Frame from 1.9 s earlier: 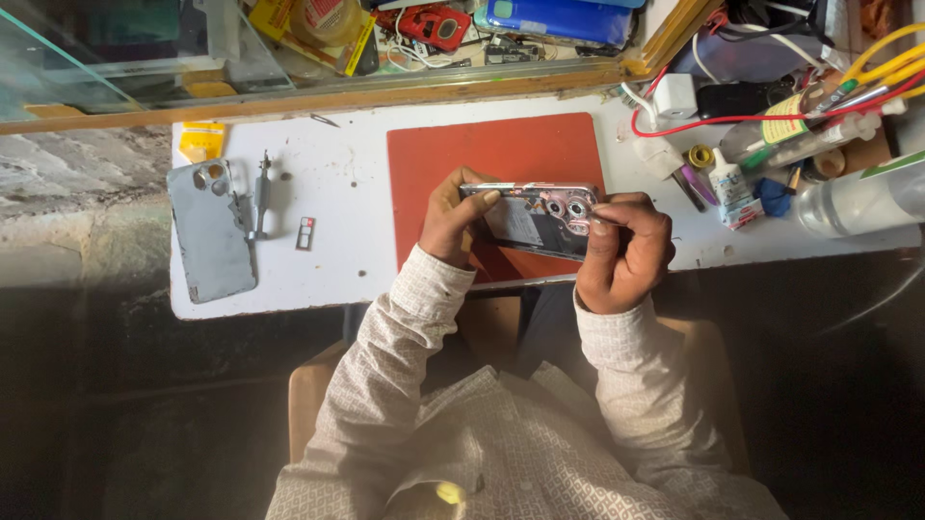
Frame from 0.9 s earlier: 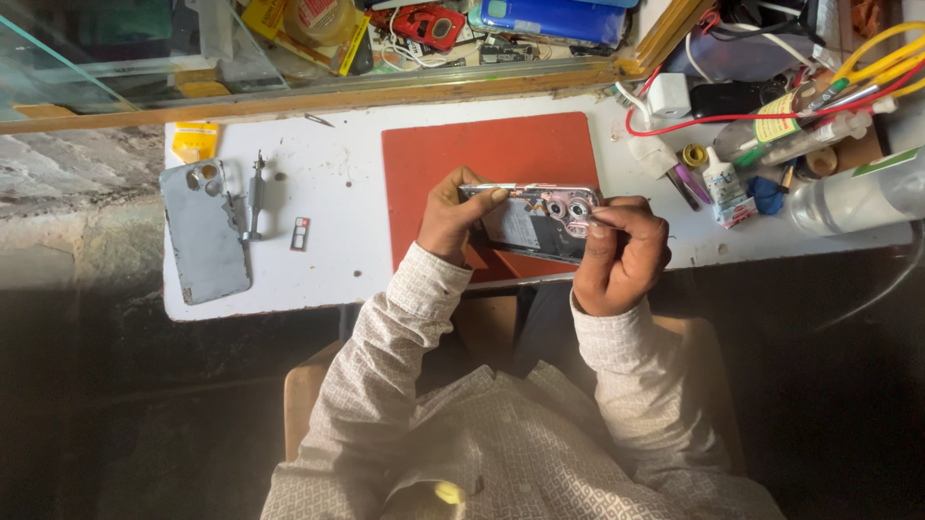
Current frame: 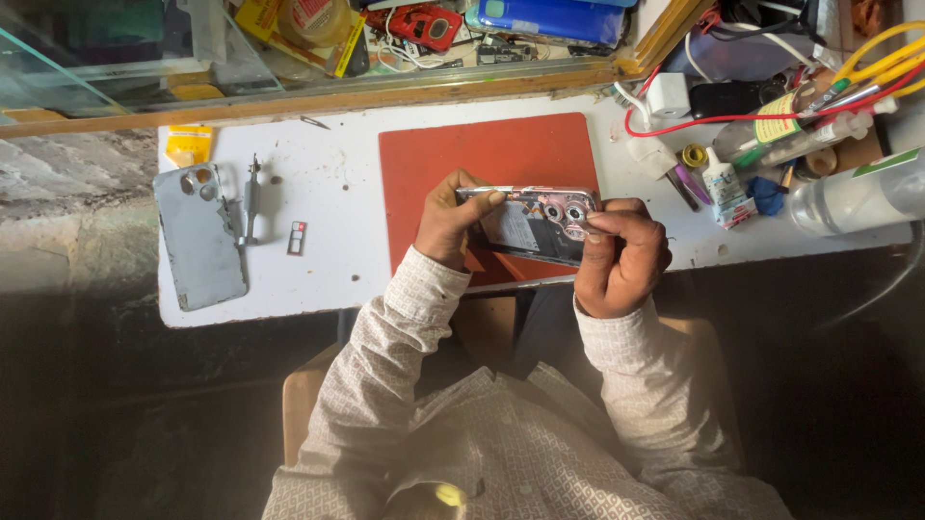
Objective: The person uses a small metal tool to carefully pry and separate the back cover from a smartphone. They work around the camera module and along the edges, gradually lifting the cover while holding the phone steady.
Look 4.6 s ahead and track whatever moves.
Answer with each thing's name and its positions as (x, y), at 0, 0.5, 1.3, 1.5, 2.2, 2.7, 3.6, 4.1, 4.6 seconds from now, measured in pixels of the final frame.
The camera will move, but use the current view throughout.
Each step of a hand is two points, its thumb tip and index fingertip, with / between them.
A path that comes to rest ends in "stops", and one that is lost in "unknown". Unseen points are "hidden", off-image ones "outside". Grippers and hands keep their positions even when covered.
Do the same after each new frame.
opened smartphone with exposed internals: (529, 225) (534, 207) (536, 178) (529, 179) (527, 176) (529, 174) (549, 171) stops
small thin metal pry tool: (585, 225) (603, 195) (540, 123) (526, 118) (519, 112) (526, 112) (583, 107) (577, 118) (567, 119)
left hand: (494, 197)/(477, 196) (497, 195)/(489, 179) (492, 179)/(494, 165) (491, 178)/(490, 162) (492, 184)/(486, 178) (498, 177)/(488, 180) (509, 178)/(524, 160) (510, 176)/(519, 166) (507, 175)/(517, 167)
right hand: (591, 225)/(607, 214) (609, 195)/(618, 188) (547, 123)/(556, 120) (535, 118)/(543, 117) (523, 112)/(530, 106) (528, 111)/(534, 106) (577, 107)/(589, 102) (569, 116)/(581, 114) (565, 118)/(574, 116)

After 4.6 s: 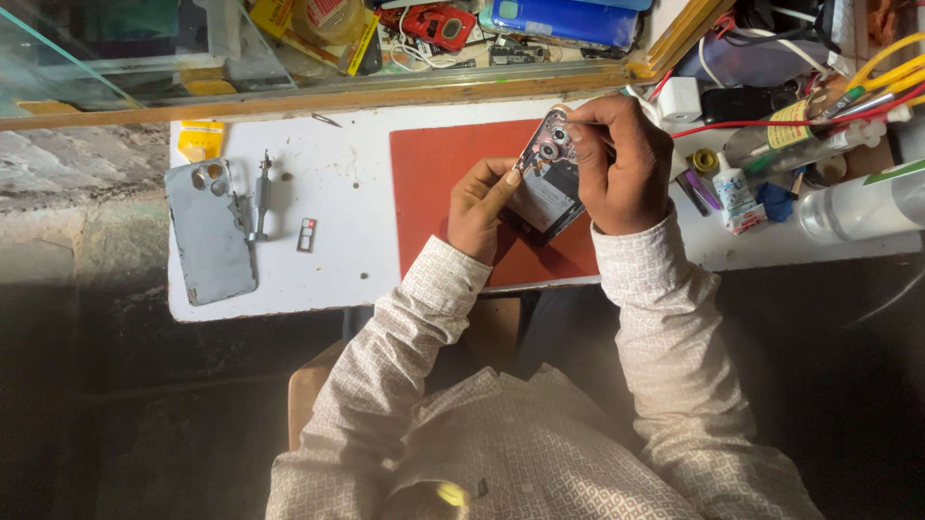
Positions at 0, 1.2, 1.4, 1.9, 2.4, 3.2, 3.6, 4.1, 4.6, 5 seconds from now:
small thin metal pry tool: (577, 121) (574, 130) (575, 124) (567, 111) (550, 119) (547, 119) (545, 121) (549, 125) (559, 124) (566, 122)
left hand: (513, 175)/(524, 168) (513, 180)/(521, 167) (510, 181)/(512, 159) (508, 175)/(508, 162) (511, 174)/(497, 176) (512, 173)/(503, 172) (500, 183)/(495, 177) (495, 178)/(489, 179) (497, 183)/(495, 185) (493, 191)/(492, 194)
right hand: (575, 120)/(583, 119) (569, 130)/(577, 125) (572, 123)/(582, 120) (565, 111)/(573, 109) (549, 116)/(557, 115) (546, 118)/(554, 116) (546, 121)/(552, 118) (546, 125)/(555, 122) (557, 124)/(566, 121) (563, 121)/(571, 116)

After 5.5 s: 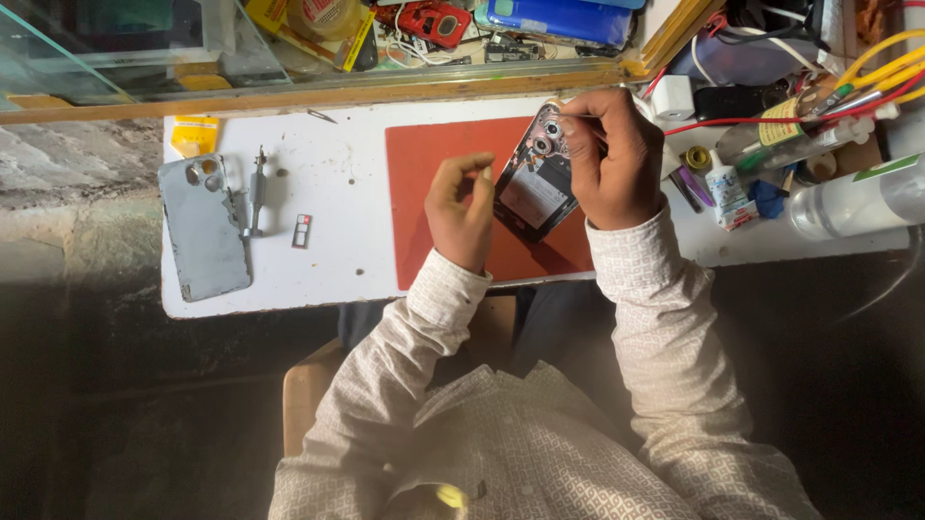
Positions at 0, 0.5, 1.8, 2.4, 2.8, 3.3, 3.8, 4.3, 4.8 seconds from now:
small thin metal pry tool: (569, 116) hidden (549, 115) (533, 121) (538, 115) (536, 111) (534, 120) stops
left hand: (485, 167)/(488, 156) (523, 154)/(536, 147) (551, 201)/(549, 105) (544, 197)/(538, 105) stops
right hand: (566, 116)/(577, 112) (585, 100)/(596, 100) (556, 121)/(553, 107) (546, 124)/(542, 111) (546, 119)/(545, 107) (545, 114)/(542, 107) (541, 124)/(539, 112) stops

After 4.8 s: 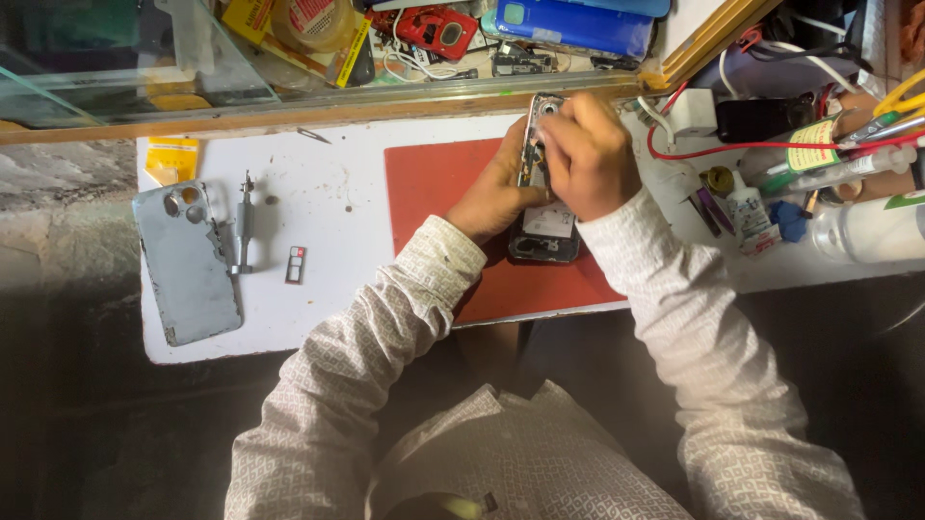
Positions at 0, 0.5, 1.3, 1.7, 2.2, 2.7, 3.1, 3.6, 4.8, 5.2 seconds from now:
small thin metal pry tool: (538, 126) (565, 122) (556, 120) (540, 135) (538, 132) (536, 132) (539, 126) (535, 130) (538, 115) (548, 132)
right hand: (548, 132)/(546, 121) (569, 127)/(568, 118) (563, 128)/(559, 113) (553, 144)/(547, 127) (551, 138)/(549, 124) (548, 139)/(545, 125) (550, 134)/(547, 120) (549, 137)/(543, 123) (550, 125)/(543, 109) (558, 139)/(557, 130)

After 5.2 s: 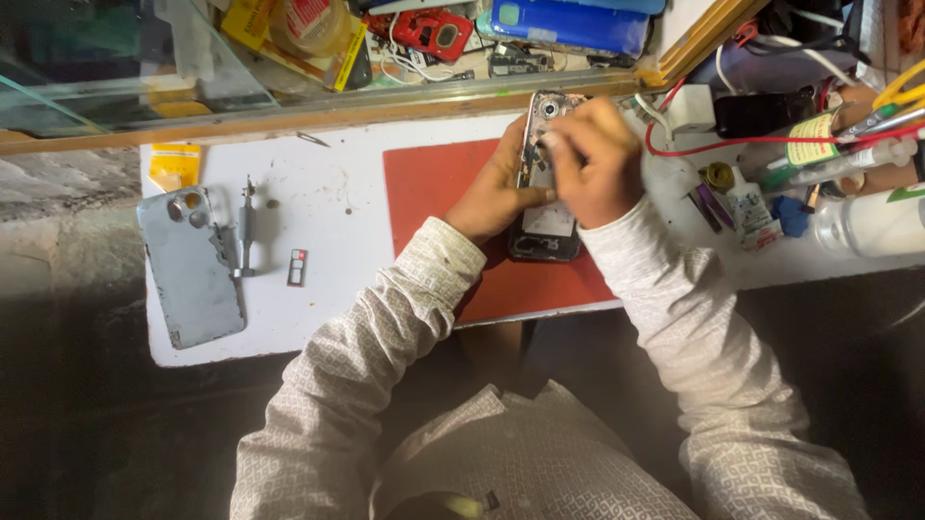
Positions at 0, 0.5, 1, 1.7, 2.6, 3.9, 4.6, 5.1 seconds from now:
opened smartphone with exposed internals: (549, 178) (566, 170) (564, 172) (563, 173) (586, 164) (573, 173) stops
small thin metal pry tool: (548, 131) (627, 88) (610, 85) (595, 93) (656, 88) (608, 106) (615, 100) (615, 102)
left hand: (547, 198)/(537, 109) (556, 177)/(558, 113) (530, 143)/(542, 136) (529, 141)/(539, 130) (547, 160)/(560, 154) (536, 161)/(545, 144) (542, 166)/(539, 155) (539, 162)/(541, 154)
right hand: (557, 138)/(556, 129) (613, 95)/(621, 89) (604, 91)/(609, 85) (593, 98)/(598, 92) (643, 89)/(650, 87) (603, 104)/(614, 99) stops

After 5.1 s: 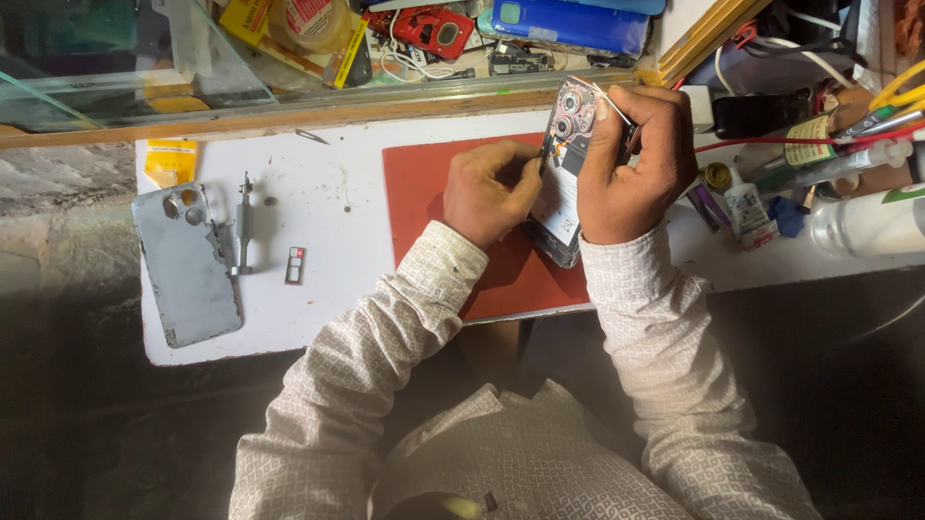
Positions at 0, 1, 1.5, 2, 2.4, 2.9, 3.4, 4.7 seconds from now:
small thin metal pry tool: (613, 103) (586, 109) (598, 107) (612, 107) (626, 100) (629, 101) (624, 105) (618, 108)
left hand: (537, 162)/(539, 154) (535, 169)/(524, 169) (535, 170)/(525, 166) (529, 163)/(519, 163) (511, 148)/(513, 142) (539, 160)/(541, 150) stops
right hand: (605, 100)/(616, 99) (585, 110)/(595, 102) (594, 108)/(607, 101) (601, 102)/(613, 100) (615, 96)/(627, 94) (619, 97)/(629, 97) (614, 101)/(625, 100) (605, 102)/(616, 101)

